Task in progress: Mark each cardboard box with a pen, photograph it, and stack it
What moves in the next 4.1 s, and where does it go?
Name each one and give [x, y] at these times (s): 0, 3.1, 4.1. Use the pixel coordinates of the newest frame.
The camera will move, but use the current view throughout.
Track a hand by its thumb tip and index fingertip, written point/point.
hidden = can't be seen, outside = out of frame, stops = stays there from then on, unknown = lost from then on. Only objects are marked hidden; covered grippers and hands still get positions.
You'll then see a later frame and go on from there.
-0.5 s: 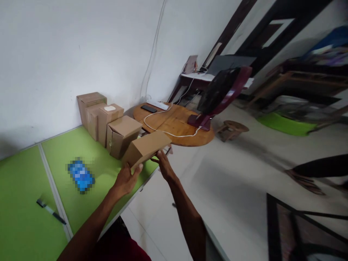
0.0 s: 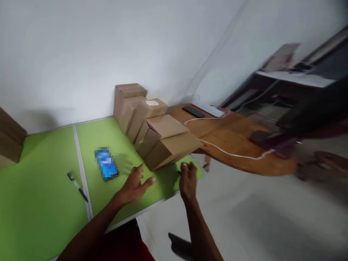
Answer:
taped cardboard box with black corner mark: hidden [39, 211] [60, 212]
left hand: [143, 181]/[135, 166] [46, 227]/[13, 214] [44, 208]/[16, 195]
right hand: [183, 163]/[183, 160] [72, 175]/[66, 184] [57, 200]/[74, 166]

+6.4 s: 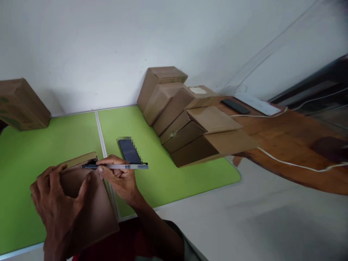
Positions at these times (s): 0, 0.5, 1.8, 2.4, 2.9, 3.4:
taped cardboard box with black corner mark: [87, 203] [87, 202] [85, 201] [84, 214] [88, 204] [89, 202]
black and clear pen: [115, 167] [136, 156] [110, 161] stops
smartphone: [129, 152] [129, 152] [136, 163] [105, 188] [122, 171] [124, 150]
left hand: [85, 174]/[64, 166] [87, 175]/[63, 166] [85, 176]/[61, 166] [83, 183]/[62, 170] stops
right hand: [96, 168]/[95, 169] [115, 154]/[116, 162] [131, 167]/[133, 163] [103, 218]/[102, 184] [120, 176]/[116, 168] [123, 150]/[126, 154]

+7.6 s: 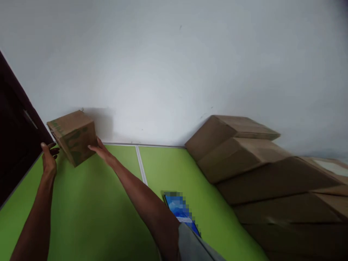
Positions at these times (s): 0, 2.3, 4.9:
cardboard box with green print: [73, 137] outside hidden
black and clear pen: hidden outside [165, 219]

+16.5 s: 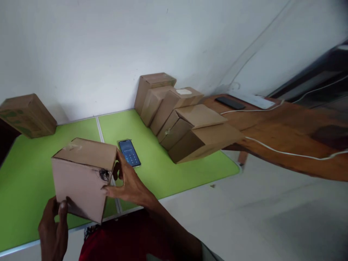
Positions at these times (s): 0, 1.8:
taped cardboard box with black corner mark: [84, 178] [86, 187]
left hand: [62, 201]/[65, 199] [83, 171]/[61, 166]
right hand: [96, 196]/[105, 147] [111, 168]/[112, 167]

